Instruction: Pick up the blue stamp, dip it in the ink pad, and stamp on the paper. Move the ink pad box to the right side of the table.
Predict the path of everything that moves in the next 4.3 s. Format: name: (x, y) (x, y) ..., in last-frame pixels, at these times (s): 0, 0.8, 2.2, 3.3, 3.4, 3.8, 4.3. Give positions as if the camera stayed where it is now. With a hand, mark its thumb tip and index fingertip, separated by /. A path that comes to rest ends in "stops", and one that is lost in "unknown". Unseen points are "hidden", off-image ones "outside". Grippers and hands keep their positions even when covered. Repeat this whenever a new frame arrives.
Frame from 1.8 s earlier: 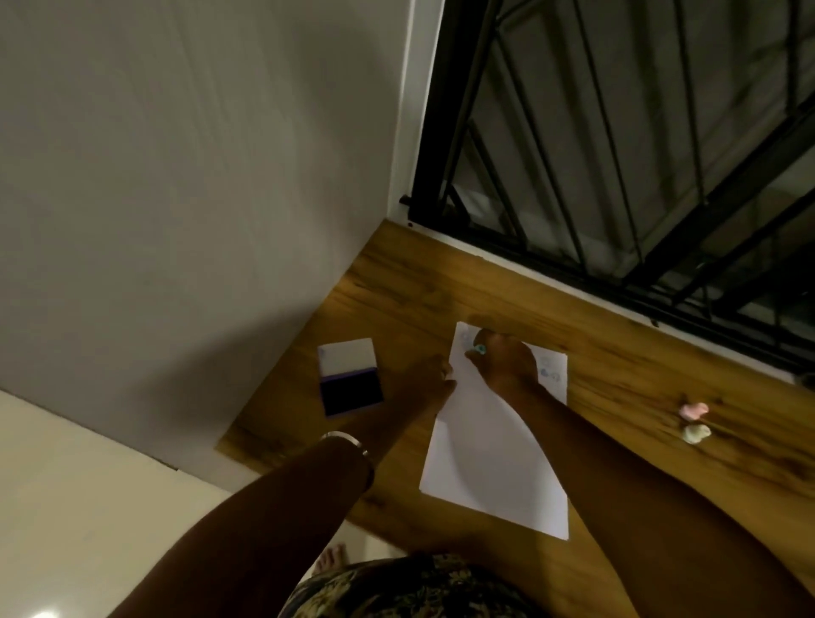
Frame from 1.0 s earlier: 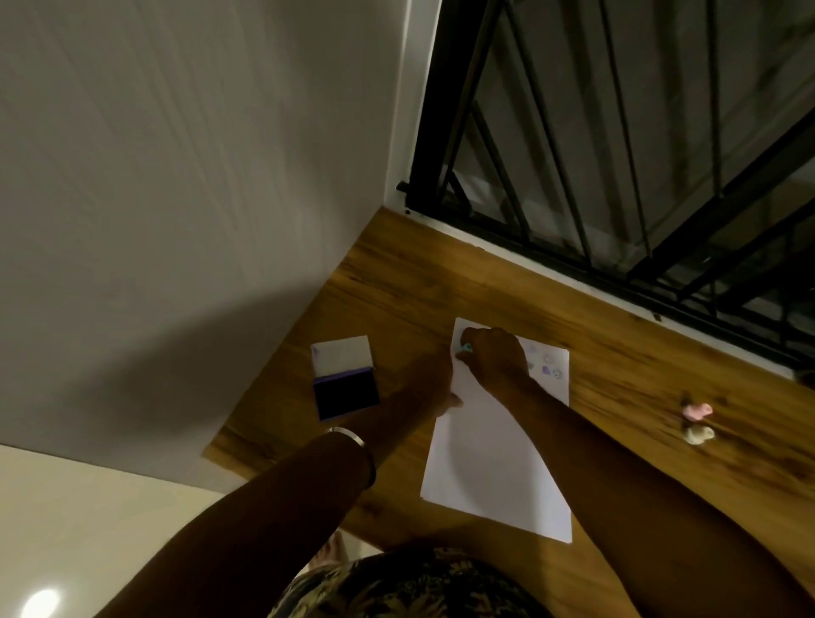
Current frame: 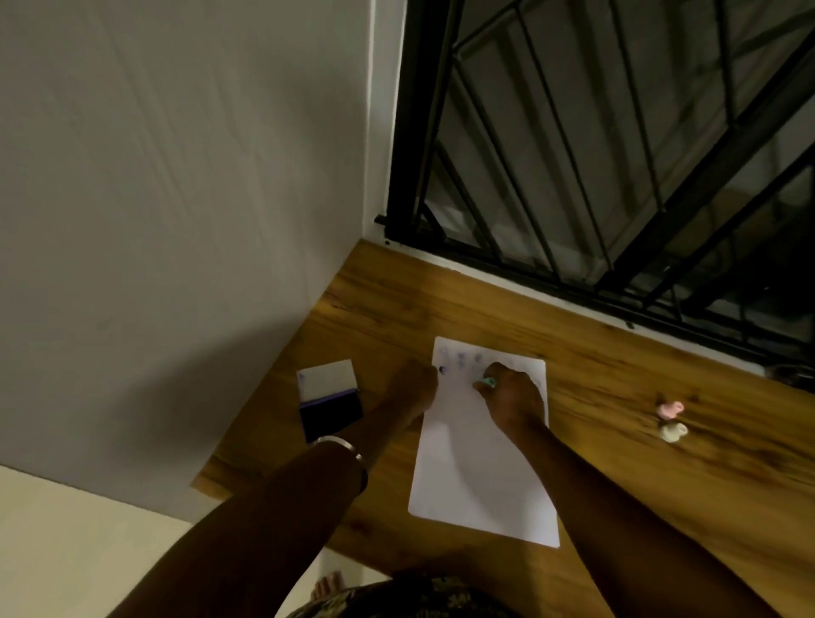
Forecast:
small blue stamp: (489, 382) (549, 393) (603, 400) (652, 386) (669, 384) (675, 384) (670, 389)
left hand: (430, 367)/(426, 373) (539, 387)/(539, 389) (594, 394)/(586, 400) (611, 393)/(615, 401) (610, 391)/(616, 401) (619, 388)/(626, 398) (616, 387)/(614, 396)
right hand: (474, 381)/(486, 371) (550, 389)/(548, 390) (601, 400)/(599, 393) (644, 385)/(651, 377) (660, 382)/(670, 374) (668, 386)/(681, 379) (662, 393)/(673, 386)

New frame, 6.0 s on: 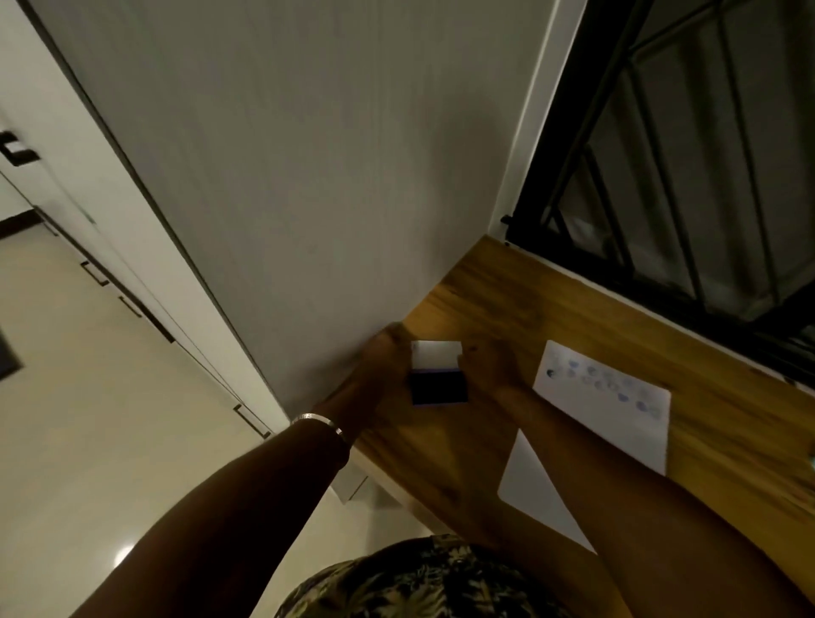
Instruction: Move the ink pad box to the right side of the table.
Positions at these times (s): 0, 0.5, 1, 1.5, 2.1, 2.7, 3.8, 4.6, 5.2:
ink pad box with white lid: (438, 372) (438, 368) (437, 372) (438, 385) (440, 388) (441, 388) (439, 388) (537, 394) (688, 463)
left hand: (409, 333)/(408, 339) (408, 353)/(410, 349) (409, 359)/(406, 356) (407, 395)/(419, 385) (431, 410)/(425, 361) (427, 412)/(423, 369) (423, 410)/(425, 368) (525, 409)/(520, 369) (674, 476)/(684, 437)
right hand: (462, 351)/(466, 349) (473, 355)/(464, 345) (465, 350)/(464, 350) (472, 387)/(464, 379) (462, 411)/(457, 375) (458, 408)/(450, 370) (459, 405)/(452, 368) (560, 412)/(559, 373) (711, 501)/(725, 453)

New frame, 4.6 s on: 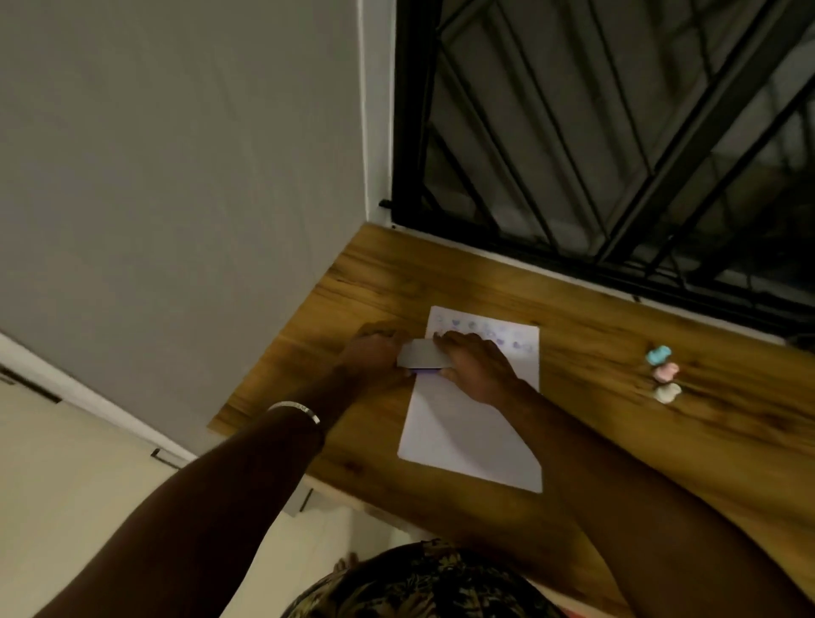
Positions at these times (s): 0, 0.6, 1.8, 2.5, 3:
ink pad box with white lid: (424, 356) (557, 383) (628, 384) (636, 374) (644, 371)
left hand: (412, 372)/(405, 337) (540, 396)/(545, 361) (615, 376)/(636, 368) (616, 359)/(637, 348) (600, 354)/(612, 333)
right hand: (441, 366)/(438, 332) (571, 408)/(576, 366) (623, 403)/(647, 391) (637, 398)/(645, 383) (634, 399)/(646, 383)

